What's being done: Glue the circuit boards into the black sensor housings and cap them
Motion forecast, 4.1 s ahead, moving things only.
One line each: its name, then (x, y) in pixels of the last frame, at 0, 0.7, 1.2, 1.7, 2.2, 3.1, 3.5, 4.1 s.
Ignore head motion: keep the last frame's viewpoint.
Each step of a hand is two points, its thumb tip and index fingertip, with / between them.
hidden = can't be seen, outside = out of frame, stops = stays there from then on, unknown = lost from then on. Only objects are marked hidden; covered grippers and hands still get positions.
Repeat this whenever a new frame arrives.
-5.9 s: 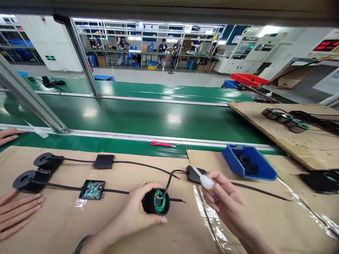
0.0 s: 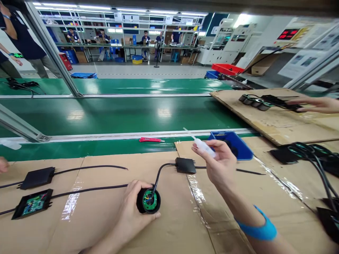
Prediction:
white glue bottle: (204, 148) (170, 138) stops
round black cap: hidden hidden hidden hidden hidden (131, 191) (144, 196) (148, 196)
left hand: (156, 213)/(150, 192) (149, 213)/(150, 191) (150, 214)/(150, 189) (148, 209)/(151, 188) (140, 201)/(139, 180) (135, 199)/(137, 183) (147, 204)/(149, 195) (153, 205)/(154, 196)
right hand: (198, 148)/(204, 143) (166, 135)/(167, 135) (158, 175)/(154, 173) (161, 188)/(162, 189) (224, 143)/(230, 147) (164, 187)/(159, 182) (162, 189)/(161, 193) (164, 189)/(161, 192)

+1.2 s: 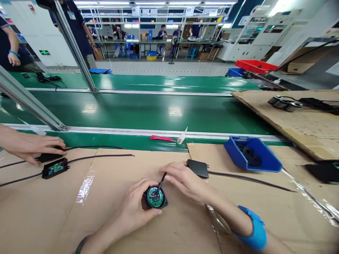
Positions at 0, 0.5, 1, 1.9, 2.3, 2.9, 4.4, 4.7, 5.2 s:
black sensor housing with cable: (155, 198) (157, 198) (157, 196) (156, 198) (156, 197) (157, 196) (158, 198) (159, 206) (161, 206)
round black cap: hidden hidden hidden (141, 186) (154, 193) (157, 193) (159, 196) (160, 204) (161, 204)
left hand: (157, 212)/(159, 187) (156, 206)/(160, 186) (149, 197)/(149, 176) (145, 194)/(147, 179) (156, 202)/(159, 193) (162, 203)/(163, 195) (158, 207)/(168, 201) (161, 204)/(158, 181) (161, 198)/(161, 188)
right hand: (168, 174)/(164, 172) (170, 188)/(171, 188) (245, 149)/(253, 155) (174, 187)/(169, 182) (171, 189)/(170, 192) (173, 189)/(171, 192) (166, 203)/(155, 188) (167, 210)/(157, 187) (161, 209)/(153, 187)

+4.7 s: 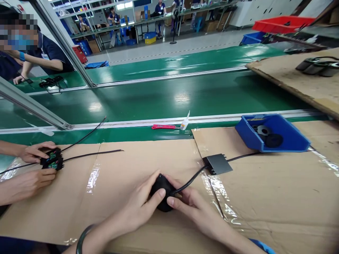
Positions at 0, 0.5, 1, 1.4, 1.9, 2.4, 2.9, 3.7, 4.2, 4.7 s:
left hand: (162, 191)/(159, 170) (162, 186)/(164, 176) (163, 179)/(167, 178) (161, 185)/(161, 170) (159, 186)/(161, 170) (160, 187)/(163, 174) (160, 187)/(166, 176) (163, 185)/(166, 182) (165, 181)/(168, 186) (165, 182)/(170, 176)
right hand: (167, 197)/(159, 175) (161, 196)/(155, 176) (159, 193)/(153, 181) (160, 193)/(155, 182) (158, 204)/(151, 183) (159, 195)/(158, 199) (158, 207)/(149, 184) (157, 206)/(149, 183) (157, 202)/(153, 184) (163, 192)/(159, 197)

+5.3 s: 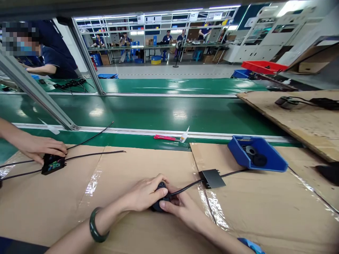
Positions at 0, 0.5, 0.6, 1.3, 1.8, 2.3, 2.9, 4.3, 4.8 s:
black sensor housing with cable: (160, 198) (160, 198) (161, 198) (163, 201) (163, 205) (162, 207) (161, 199) hidden hidden
round black cap: (161, 196) (161, 198) (162, 199) (163, 200) (165, 205) (162, 205) (161, 197) hidden hidden
left hand: (167, 190)/(170, 187) (158, 177)/(164, 181) (159, 182)/(163, 180) (158, 175)/(164, 189) (165, 202)/(172, 186) (167, 204)/(169, 188) (174, 212)/(168, 188) unknown
right hand: (158, 203)/(153, 190) (159, 202)/(154, 191) (160, 201)/(155, 190) (160, 199)/(154, 186) (161, 199)/(157, 189) (161, 197)/(157, 192) (159, 194)/(156, 196) unknown

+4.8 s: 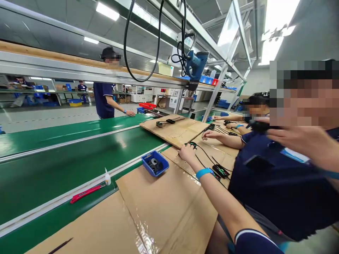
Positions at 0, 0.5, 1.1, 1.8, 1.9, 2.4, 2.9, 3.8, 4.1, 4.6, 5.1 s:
white glue bottle: (108, 179) (108, 179) (108, 179) (108, 179) (108, 182) (119, 221) (124, 239) outside outside outside outside
black sensor housing with cable: hidden (177, 166) outside outside outside outside outside outside stops
right hand: (172, 146)/(172, 142) (171, 167)/(173, 159) outside/(137, 252) (111, 187)/(114, 186) (108, 180)/(110, 178) (120, 218)/(121, 216) (124, 234)/(123, 232) outside outside outside outside

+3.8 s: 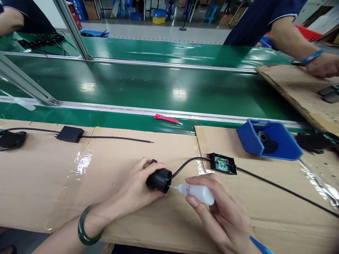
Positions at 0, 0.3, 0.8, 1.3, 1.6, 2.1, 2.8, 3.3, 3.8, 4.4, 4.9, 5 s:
white glue bottle: (198, 193) (196, 192) (196, 193) (197, 195) (198, 199) (209, 199) (196, 203) (199, 209) (199, 212) (254, 145) (191, 113) (193, 114)
black sensor housing with cable: (159, 179) (159, 179) (160, 179) (160, 179) (160, 179) (161, 181) (165, 187) (165, 188) (165, 188) (159, 173) stops
left hand: (164, 192)/(168, 170) (164, 192)/(168, 170) (163, 191)/(168, 170) (163, 191)/(168, 170) (163, 192)/(168, 170) (165, 191)/(168, 172) (176, 213)/(170, 183) (178, 215)/(170, 184) (177, 214)/(171, 183) (164, 184)/(161, 166) (161, 179)/(164, 158) (161, 179)/(165, 159)
right hand: (190, 193)/(187, 184) (189, 192)/(186, 183) (189, 193)/(186, 184) (189, 194)/(186, 186) (191, 198)/(189, 190) (200, 199)/(198, 189) (189, 201)/(187, 189) (191, 207)/(187, 195) (189, 205)/(187, 192) (235, 147)/(249, 141) (185, 111)/(186, 112) (183, 113)/(185, 112)

